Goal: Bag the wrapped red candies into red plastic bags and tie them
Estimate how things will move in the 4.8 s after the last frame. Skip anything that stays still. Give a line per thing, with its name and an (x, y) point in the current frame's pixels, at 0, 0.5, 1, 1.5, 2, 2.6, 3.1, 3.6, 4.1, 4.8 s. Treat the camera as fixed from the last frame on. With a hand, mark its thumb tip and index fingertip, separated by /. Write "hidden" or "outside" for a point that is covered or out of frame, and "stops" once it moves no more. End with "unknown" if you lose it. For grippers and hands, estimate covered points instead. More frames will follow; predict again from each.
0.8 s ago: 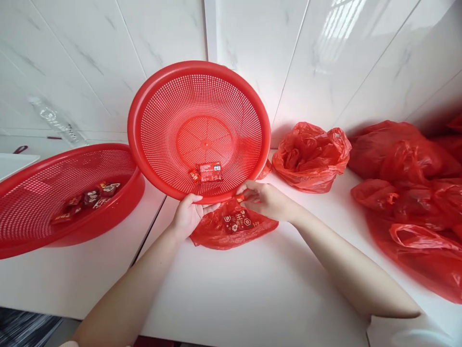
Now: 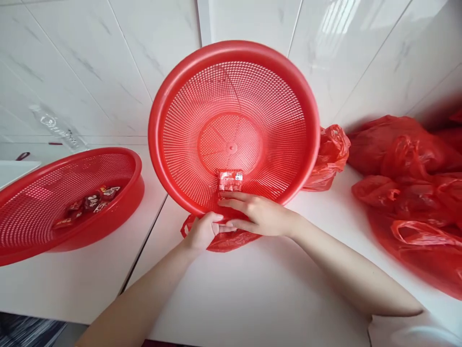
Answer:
round red plastic colander: (233, 133) (205, 131) (199, 131) (193, 132) (245, 148) (213, 135) (204, 145) (198, 148) (197, 150) (203, 149)
small red wrapped candy: (215, 189) (230, 197) (235, 192) (222, 215) stops
square red candy packet: (230, 180) (230, 180) (230, 180) (230, 180) (232, 188) (241, 179) (237, 186) (242, 205) (243, 209) (248, 203)
left hand: (223, 215)/(233, 202) (209, 201)/(219, 195) (204, 198)/(211, 192) (204, 197)/(207, 195) (228, 217)/(235, 201) (209, 203)/(213, 203) (204, 198)/(210, 194) (201, 197)/(207, 192) (200, 197)/(204, 192) (203, 198)/(209, 192)
right hand: (231, 223)/(217, 203) (236, 198)/(228, 201) (238, 194)/(229, 194) (238, 207)/(236, 214) (234, 208)/(235, 180) (251, 172)/(237, 181) (241, 186)/(234, 192) (243, 207)/(242, 194) (243, 212)/(237, 200) (248, 197)/(243, 201)

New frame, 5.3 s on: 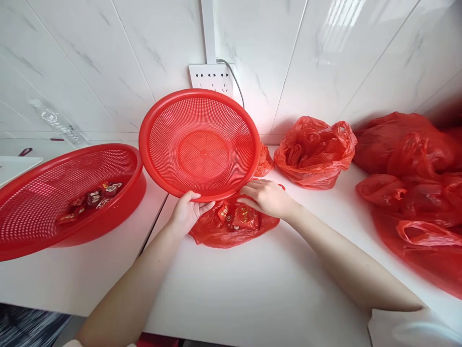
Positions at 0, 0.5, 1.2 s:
round red plastic colander: (201, 146) (220, 79) (289, 76)
red colander with assorted candies: (67, 199) (67, 199) (131, 158)
right hand: (242, 201)/(240, 196) (279, 170)/(264, 168) (357, 142)/(344, 136)

